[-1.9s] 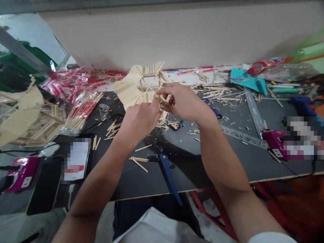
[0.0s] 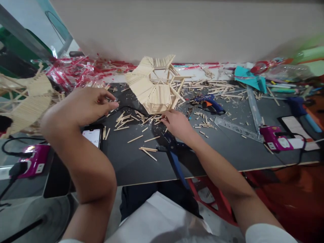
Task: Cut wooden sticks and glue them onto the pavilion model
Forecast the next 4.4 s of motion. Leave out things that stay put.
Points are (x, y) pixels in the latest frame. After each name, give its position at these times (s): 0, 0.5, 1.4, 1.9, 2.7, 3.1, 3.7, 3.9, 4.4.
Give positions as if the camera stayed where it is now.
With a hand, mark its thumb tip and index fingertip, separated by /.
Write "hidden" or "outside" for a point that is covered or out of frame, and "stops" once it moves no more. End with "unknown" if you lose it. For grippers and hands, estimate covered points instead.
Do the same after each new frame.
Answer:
short wooden stick: hidden hidden hidden (167, 128) (168, 126) (173, 132) hidden hidden hidden
long wooden stick: hidden hidden hidden hidden (97, 62) (112, 101) (176, 124) (185, 123) (178, 122)
left hand: (115, 105)/(114, 104) (106, 99)/(107, 100) (122, 80)/(102, 83) (119, 85)/(113, 84) (84, 84)/(78, 85) (107, 135)/(106, 135) (185, 124)/(179, 135) (196, 133)/(189, 130) (185, 121)/(184, 128)
right hand: (164, 119)/(163, 120) (164, 121)/(162, 122) (166, 123)/(161, 123) (169, 123)/(167, 124) (172, 119)/(170, 120) (176, 131)/(171, 124) (170, 119)/(178, 128) (182, 119)/(192, 126) (174, 85)/(176, 90)

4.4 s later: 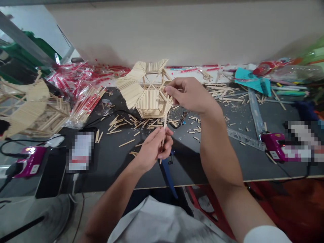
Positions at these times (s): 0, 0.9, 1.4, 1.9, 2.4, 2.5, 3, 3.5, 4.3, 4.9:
blue pipe cutter: (167, 169) (167, 169) (167, 169) (167, 169) (167, 169) (167, 169) (167, 169) (167, 169) (171, 156) (178, 154)
left hand: (170, 129)/(171, 136) (167, 116)/(168, 120) (163, 112)/(166, 114) (162, 111)/(163, 114) (163, 113)/(162, 117) (164, 119)/(161, 124) (168, 134)/(163, 138) (168, 134)/(164, 141) (160, 133)/(163, 140) (157, 134)/(159, 142)
right hand: (162, 91)/(166, 96) (163, 94)/(162, 94) (163, 94)/(162, 94) (163, 93)/(162, 94) (165, 90)/(164, 91) (169, 85)/(170, 85) (169, 124)/(168, 130) (168, 123)/(166, 129) (180, 166)/(181, 150) (186, 164)/(178, 159)

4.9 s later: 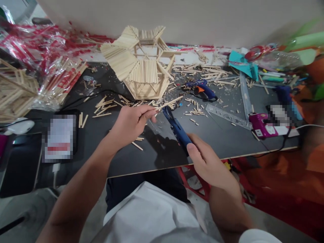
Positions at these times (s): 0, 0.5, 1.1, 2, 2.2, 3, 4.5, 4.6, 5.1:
blue pipe cutter: (178, 132) (171, 129) (166, 126) (164, 127) (165, 127) (160, 135) (176, 143) stops
long wooden stick: (158, 108) (158, 111) (157, 113) (155, 115) (155, 114) (150, 123) hidden hidden hidden
left hand: (154, 112)/(156, 122) (152, 115)/(156, 120) (154, 117)/(154, 126) (152, 117)/(152, 126) (153, 117)/(152, 127) (147, 128)/(149, 136) (136, 134)/(138, 131) (138, 134)/(140, 132) (138, 116)/(141, 114)
right hand: (186, 142)/(176, 139) (179, 140)/(168, 134) (175, 138)/(165, 132) (172, 137)/(163, 131) (172, 136)/(164, 130) (163, 142)/(167, 153) (173, 119)/(173, 111) (168, 105)/(163, 101) (163, 102)/(158, 101)

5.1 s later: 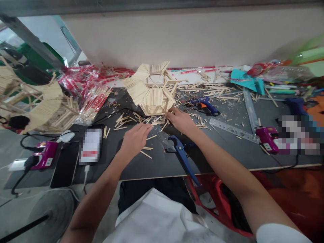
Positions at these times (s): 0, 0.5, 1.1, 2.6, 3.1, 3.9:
blue hot glue gun: (205, 105) (205, 105) (204, 104) (183, 79) (183, 78) (184, 76)
left hand: (150, 130)/(152, 128) (162, 123)/(163, 124) (156, 105)/(156, 91) (151, 88)/(148, 96) (152, 89)/(147, 99) (153, 89)/(147, 99)
right hand: (170, 117)/(166, 116) (172, 127)/(167, 127) (201, 106)/(210, 99) (185, 88)/(188, 85) (183, 88)/(187, 85) (187, 87)/(190, 83)

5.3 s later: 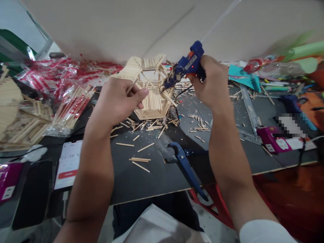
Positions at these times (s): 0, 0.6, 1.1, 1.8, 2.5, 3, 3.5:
blue hot glue gun: (188, 65) (209, 69) hidden hidden hidden hidden hidden
cut wooden stick piece: (138, 88) hidden hidden (156, 99) (161, 100) stops
left hand: (149, 93)/(142, 104) (147, 99)/(145, 109) (158, 105)/(154, 116) (161, 107)/(152, 118) (147, 94)/(139, 106) (151, 98)/(142, 107) (152, 100)/(152, 97)
right hand: (190, 78)/(191, 74) (202, 83)/(209, 81) unknown

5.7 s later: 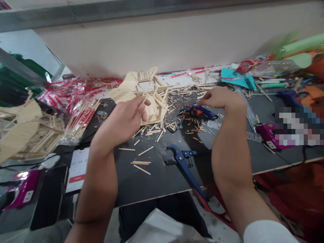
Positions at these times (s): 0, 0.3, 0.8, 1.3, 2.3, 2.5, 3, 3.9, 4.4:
long wooden stick: hidden hidden (139, 119) (156, 114) (160, 111) stops
left hand: (144, 106)/(149, 111) (157, 108)/(155, 121) (141, 122)/(145, 133) (159, 119)/(165, 121) (160, 116)/(163, 117) (159, 116)/(163, 116) (159, 116)/(161, 116) stops
right hand: (196, 103)/(203, 105) (170, 95)/(167, 95) (161, 112)/(153, 105) (163, 99)/(159, 101) (159, 99)/(156, 101) (159, 100)/(156, 100) (156, 100)/(155, 99) (157, 100)/(155, 100) (159, 98)/(157, 100)

